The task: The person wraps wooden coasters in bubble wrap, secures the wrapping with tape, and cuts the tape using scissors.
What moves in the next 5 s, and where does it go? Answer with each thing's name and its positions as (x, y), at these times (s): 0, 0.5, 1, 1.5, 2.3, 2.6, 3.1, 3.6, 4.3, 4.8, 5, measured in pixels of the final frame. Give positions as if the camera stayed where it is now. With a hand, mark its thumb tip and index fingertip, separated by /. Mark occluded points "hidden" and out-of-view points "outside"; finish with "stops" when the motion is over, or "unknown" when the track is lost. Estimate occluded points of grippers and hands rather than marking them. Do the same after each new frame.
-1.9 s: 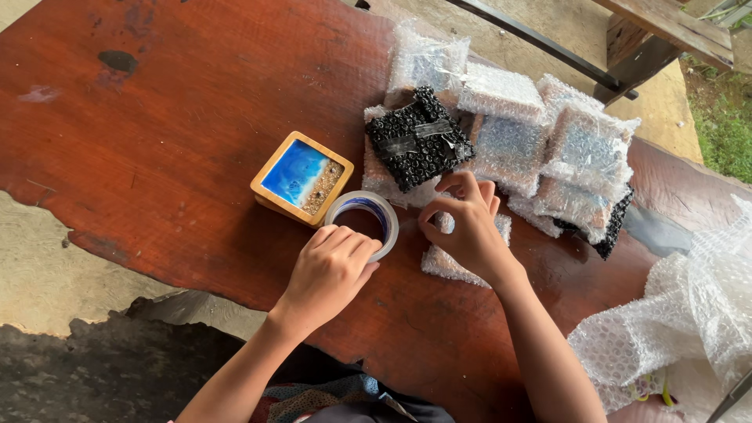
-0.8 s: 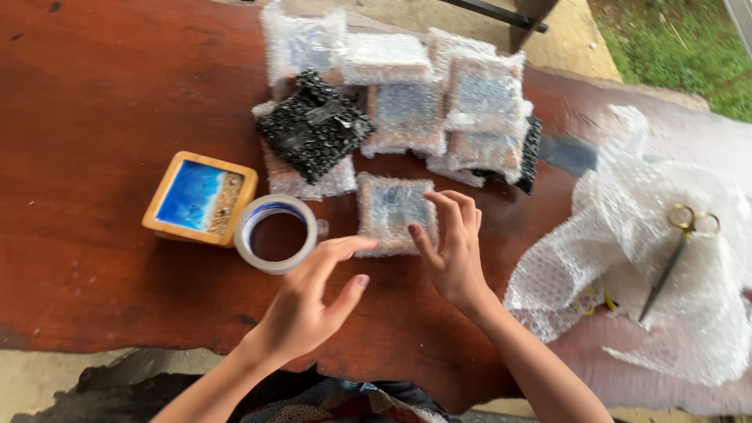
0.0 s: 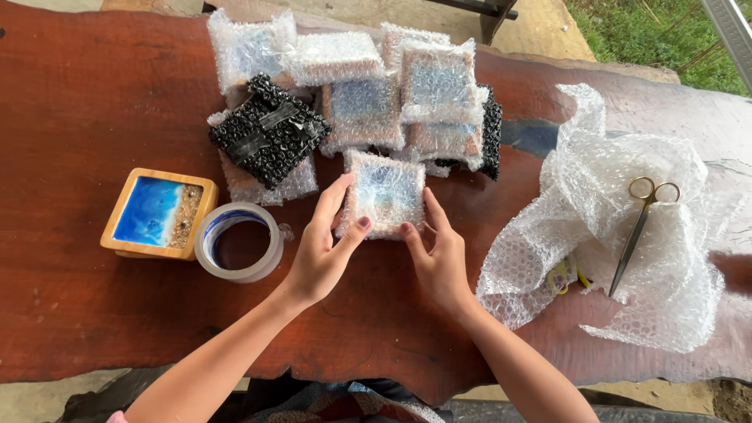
bubble-wrapped coaster: (384, 196) (343, 167) (173, 68) (177, 80) (183, 84) stops
gold-handled metal scissors: (636, 230) (636, 230) (636, 230) (636, 230) (666, 221) (715, 213) (722, 220) (654, 223) (681, 206) (531, 159) (524, 141)
yellow-green handled scissors: (569, 275) (569, 275) (569, 275) (569, 275) (569, 275) (569, 275) (569, 275) (510, 273) (408, 285) stops
large crumpled bubble wrap: (611, 223) (611, 223) (611, 223) (611, 223) (606, 219) (632, 215) (706, 221) (709, 240) (675, 227) stops
left hand: (370, 217)/(351, 174) (308, 177)/(273, 134) (143, 68)/(129, 47) (170, 50)/(153, 56) (580, 199)/(530, 165) (577, 195)/(563, 179) (577, 234)/(586, 223) (484, 257)/(502, 258) (414, 261)/(410, 276) (417, 267)/(408, 280) (417, 268)/(409, 281)
right hand: (405, 225)/(428, 186) (396, 236)/(415, 170) (433, 258)/(433, 217) (536, 256)/(537, 219) (655, 242)/(666, 238) (684, 228)/(710, 211) (622, 253)/(686, 225) (575, 262)/(629, 232) (602, 245)/(641, 220) (520, 193)/(517, 185) (513, 172)/(523, 161)

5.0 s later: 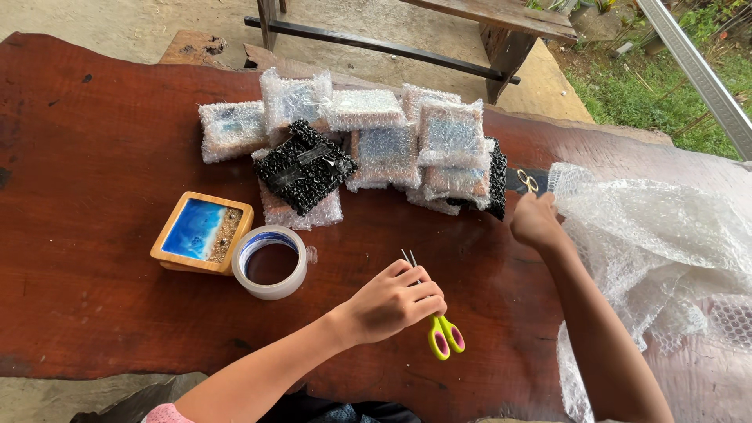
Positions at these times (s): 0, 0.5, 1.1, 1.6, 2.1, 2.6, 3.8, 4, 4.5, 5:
gold-handled metal scissors: (532, 192) (516, 177) (517, 174) (539, 189) stops
yellow-green handled scissors: (432, 309) (428, 307) (430, 307) (432, 295) (452, 324) (551, 328) (564, 343) stops
large crumpled bubble wrap: (658, 264) (658, 264) (658, 264) (658, 264) (658, 264) (658, 264) (674, 285) (682, 278) (687, 274) (687, 274)
small clear bubble wrap sheet: hidden hidden hidden hidden hidden hidden (674, 234) (571, 241) (477, 249) (493, 263)
left hand: (437, 299)/(429, 310) (429, 295)/(427, 308) (433, 294)/(427, 306) (433, 287)/(427, 300) (453, 331)/(454, 333) (486, 319)/(496, 322) (572, 206)/(573, 206) (520, 198)/(526, 194) (468, 190)/(473, 186) (414, 268)/(420, 281)
right hand: (522, 219)/(531, 210) (511, 194)/(515, 193) (513, 191)/(513, 183) (504, 219)/(486, 208) (436, 347)/(443, 290) (536, 342)/(557, 317) (600, 243)/(640, 246) (652, 246)/(663, 230) (505, 290)/(548, 222) (658, 340)/(660, 315)

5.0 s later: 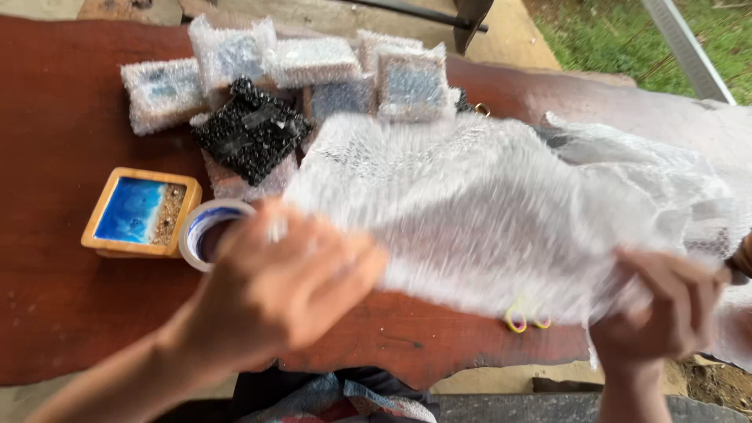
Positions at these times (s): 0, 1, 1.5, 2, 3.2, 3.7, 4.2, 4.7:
small clear bubble wrap sheet: (452, 217) (407, 265) (395, 264) (393, 265) (384, 269) (390, 271) stops
left hand: (362, 230)/(370, 243) (327, 209)/(343, 162) (416, 325)/(425, 271) (497, 201)/(502, 203) (479, 193)/(506, 177) (488, 199)/(508, 196) (463, 287)/(449, 227) (459, 289)/(452, 228)
right hand: (618, 280)/(621, 255) (498, 208)/(498, 199) (507, 199)/(518, 176) (479, 243)/(478, 230) (467, 294)/(469, 267) (479, 285)/(474, 264) (460, 255)/(484, 214) (469, 261)/(493, 206)

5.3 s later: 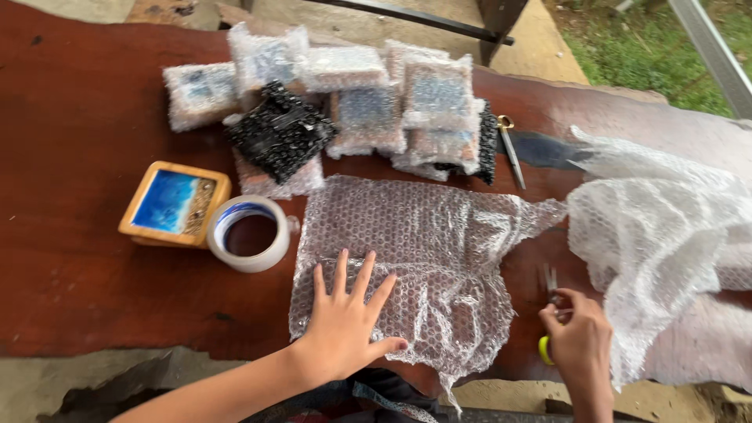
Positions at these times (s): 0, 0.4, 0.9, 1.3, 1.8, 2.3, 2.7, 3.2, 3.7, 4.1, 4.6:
roll of clear tape: (249, 233) (249, 233) (249, 233) (249, 233) (212, 318) (135, 296) (126, 285) stops
yellow-green handled scissors: (552, 317) (545, 303) stops
small clear bubble wrap sheet: (405, 273) (391, 278) (391, 278) (391, 278) (377, 298) (347, 289) (399, 276) stops
wooden coaster with blue beach design: (175, 202) (175, 202) (175, 202) (175, 202) (175, 202) (175, 202) (175, 202) (189, 201) (346, 261) (337, 253) (330, 255)
left hand: (407, 341)/(398, 265) (402, 348)/(386, 281) (223, 254)/(163, 204) (250, 280)/(225, 233) (214, 362)/(200, 358) (135, 340)/(131, 334) (118, 336)/(114, 305) (229, 225)/(183, 160) (363, 316)/(326, 236) (288, 260)/(283, 226) (294, 257)/(290, 229)
right hand: (551, 308)/(557, 291) (524, 275)/(536, 263) (384, 282)/(385, 228) (343, 303)/(320, 266) (295, 281)/(288, 276) (310, 293)/(290, 247) (362, 277)/(345, 233) (363, 307)/(346, 258) (352, 329)/(342, 233) (347, 302)/(329, 233) (335, 318)/(329, 232)

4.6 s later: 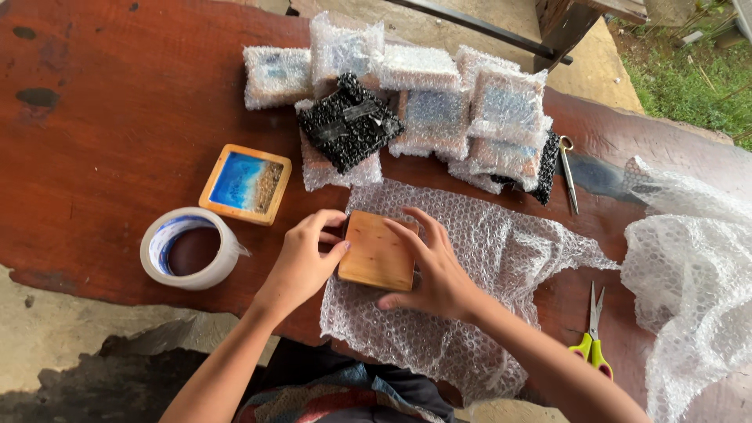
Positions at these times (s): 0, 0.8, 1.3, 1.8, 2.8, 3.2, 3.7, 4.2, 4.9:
small clear bubble wrap sheet: (437, 282) (462, 284) (474, 286) (437, 255) (387, 264) (393, 250) (422, 252) stops
wooden coaster with blue beach design: (378, 250) (416, 258) (416, 259) (397, 258) (423, 257) (423, 257) (423, 257) (423, 257) (456, 246)
left hand: (344, 247)/(343, 220) (396, 266)/(404, 241) (408, 292)/(414, 269) (403, 291)/(400, 275) (364, 249)/(363, 204) (444, 323)/(412, 237) (479, 276)/(437, 209) (468, 277)/(423, 208) (459, 280)/(421, 208)
right hand: (377, 313)/(383, 228) (542, 290)/(557, 287) (544, 285)/(575, 273) (410, 242)/(429, 192) (386, 302)/(381, 257) (410, 291)/(400, 247) (443, 257)/(442, 214) (477, 244)/(497, 211) (460, 253)/(467, 223)

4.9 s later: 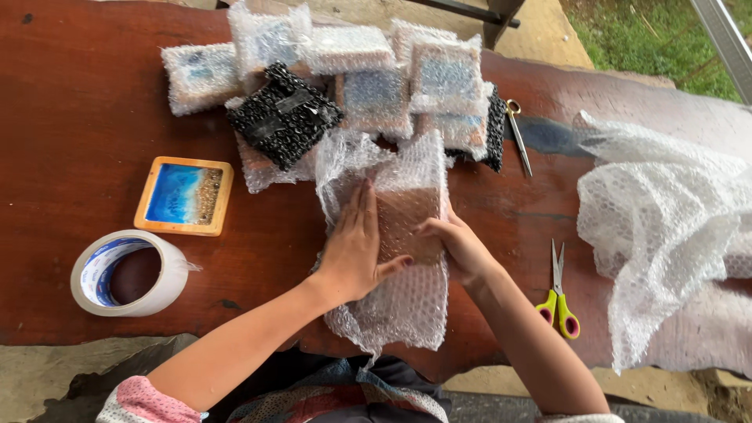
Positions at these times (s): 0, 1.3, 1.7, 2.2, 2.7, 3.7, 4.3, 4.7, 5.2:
roll of clear tape: (129, 273) (129, 273) (129, 273) (129, 273) (129, 273) (129, 273) (129, 273) (127, 273) (345, 239)
small clear bubble wrap sheet: (385, 241) (417, 236) (411, 243) (410, 249) (394, 245) (384, 251) (371, 251) (383, 246) (383, 246)
wooden coaster with blue beach design: (408, 226) (420, 219) (412, 217) (412, 228) (397, 229) (386, 234) stops
left hand: (416, 258)/(371, 192) (400, 226)/(379, 173) (381, 228)/(379, 192) (385, 234)/(381, 196) (386, 236)/(364, 197) (392, 284)/(387, 210) (369, 288)/(356, 222) (169, 303)/(118, 262) (344, 272)/(331, 254)
right hand: (419, 231)/(424, 200) (446, 225)/(443, 212) (482, 212)/(460, 210) (468, 204)/(463, 195) (423, 196)/(436, 200) (375, 254)/(394, 196) (365, 270)/(381, 205) (415, 239)/(417, 197) (445, 235)/(437, 213)

